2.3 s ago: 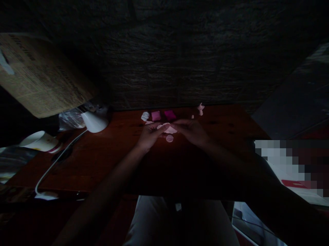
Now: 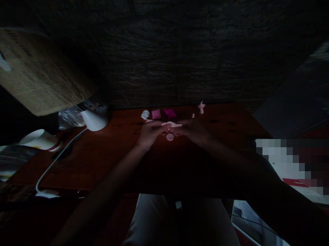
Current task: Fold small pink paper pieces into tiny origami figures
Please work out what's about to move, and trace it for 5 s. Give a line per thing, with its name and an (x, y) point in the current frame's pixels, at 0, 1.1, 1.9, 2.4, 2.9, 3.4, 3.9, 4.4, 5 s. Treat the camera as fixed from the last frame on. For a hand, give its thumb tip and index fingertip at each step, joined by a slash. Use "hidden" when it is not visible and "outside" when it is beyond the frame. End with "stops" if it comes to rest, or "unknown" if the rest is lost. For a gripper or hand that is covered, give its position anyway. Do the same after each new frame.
left hand: (172, 126)/(169, 128) (169, 123)/(168, 122) (170, 124)/(169, 123) (165, 118)/(165, 121) (168, 124)/(165, 122) stops
right hand: (169, 130)/(170, 131) (171, 125)/(171, 128) (172, 126)/(171, 127) (174, 120)/(173, 123) (174, 122)/(173, 125) (172, 124)/(169, 123) (174, 120)/(173, 120) (174, 122)/(173, 121) (173, 123)/(172, 121)

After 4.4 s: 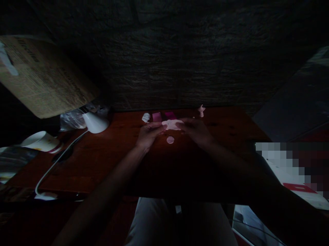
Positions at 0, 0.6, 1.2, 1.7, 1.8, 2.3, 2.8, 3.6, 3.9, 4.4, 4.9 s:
left hand: (169, 126)/(166, 125) (169, 126)/(166, 123) (171, 125)/(170, 124) (170, 126)/(168, 123) (171, 127)/(170, 125) (172, 126)/(170, 128) (173, 130)/(172, 129) (171, 125)/(173, 127) (171, 125)/(171, 126) (173, 130)/(173, 129) (174, 129)/(173, 128)

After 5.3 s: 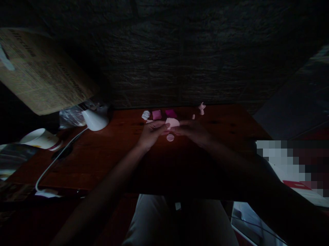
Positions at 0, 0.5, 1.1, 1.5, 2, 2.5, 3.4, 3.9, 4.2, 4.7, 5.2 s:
right hand: (171, 129)/(171, 129) (171, 130)/(170, 129) (171, 126)/(170, 126) (171, 127)/(170, 128) (171, 129)/(171, 127) (172, 127)/(172, 128) (171, 128)/(171, 128) (175, 124)/(176, 124) (173, 125)/(173, 124) stops

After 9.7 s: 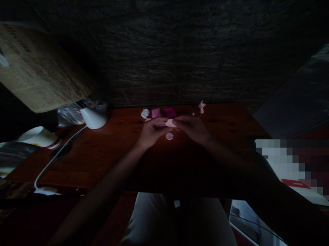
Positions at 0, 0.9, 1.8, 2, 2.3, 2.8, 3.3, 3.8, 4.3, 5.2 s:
light pink piece of paper: (171, 123) (170, 125) (167, 129) (167, 128) (167, 127) (172, 126) (172, 129) (172, 131) (171, 127) (172, 130)
left hand: (174, 131)/(171, 121) (174, 131)/(170, 116) (174, 133)/(174, 125) (173, 132)/(174, 125) (173, 131)/(174, 125) (173, 129)/(172, 124) (175, 131)/(176, 129) (174, 132)/(176, 127) (175, 132)/(175, 128) (176, 132)/(175, 134)

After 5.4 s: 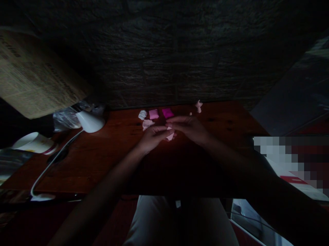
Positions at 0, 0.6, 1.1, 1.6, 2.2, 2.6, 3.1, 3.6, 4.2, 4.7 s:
light pink piece of paper: (170, 132) (170, 130) (171, 134) (168, 132) (165, 126) (169, 128) stops
left hand: (175, 132)/(175, 132) (174, 130)/(176, 132) (174, 128)/(177, 131) (172, 125)/(174, 132) (166, 123)/(165, 123) (168, 123)/(168, 125) (168, 123)/(169, 125) (170, 125)/(168, 129) stops
right hand: (168, 125)/(165, 123) (169, 120)/(166, 121) (168, 124)/(167, 121) (167, 122)/(168, 130) (166, 129)/(166, 132) (167, 126)/(165, 128) (168, 122)/(169, 131) (168, 124)/(167, 129) (167, 123)/(172, 132) (167, 122)/(169, 130)

